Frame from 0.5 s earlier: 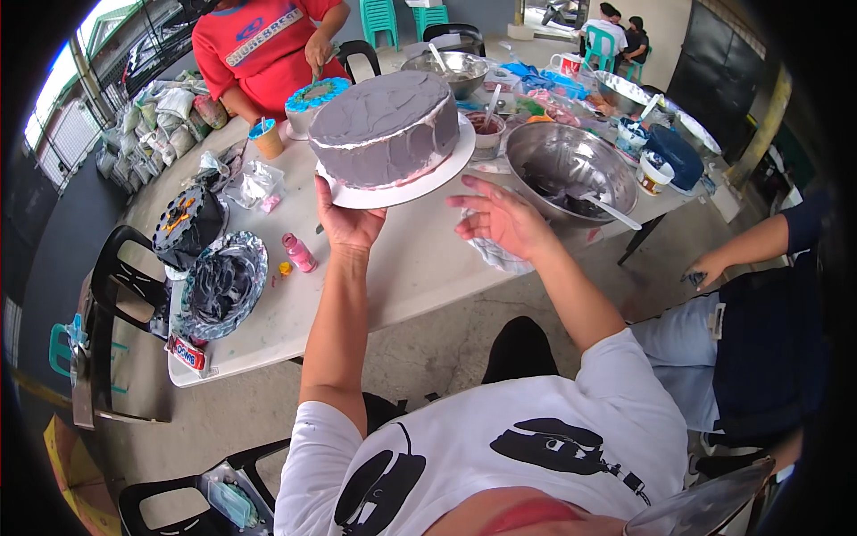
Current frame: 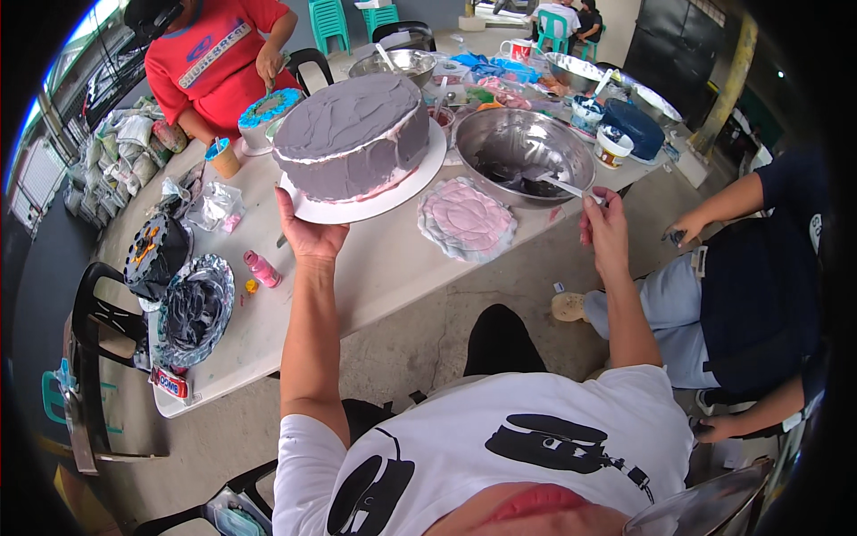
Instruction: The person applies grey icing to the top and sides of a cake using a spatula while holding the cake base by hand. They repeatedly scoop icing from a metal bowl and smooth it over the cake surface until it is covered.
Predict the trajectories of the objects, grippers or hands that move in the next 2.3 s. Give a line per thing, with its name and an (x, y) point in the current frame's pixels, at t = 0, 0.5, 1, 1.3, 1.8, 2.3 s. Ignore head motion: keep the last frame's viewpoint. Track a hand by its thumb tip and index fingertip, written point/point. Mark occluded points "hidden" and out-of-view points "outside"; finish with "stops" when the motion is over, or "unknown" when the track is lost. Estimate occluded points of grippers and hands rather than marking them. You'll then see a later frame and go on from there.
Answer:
white-handled icing spatula: (564, 185) (559, 142) (561, 150) (571, 139) (574, 129) (543, 101)
right hand: (585, 199)/(584, 199) (578, 118)/(578, 118) (595, 132)/(589, 136) (617, 124)/(609, 127) (633, 132)/(623, 134) (618, 114)/(608, 116)

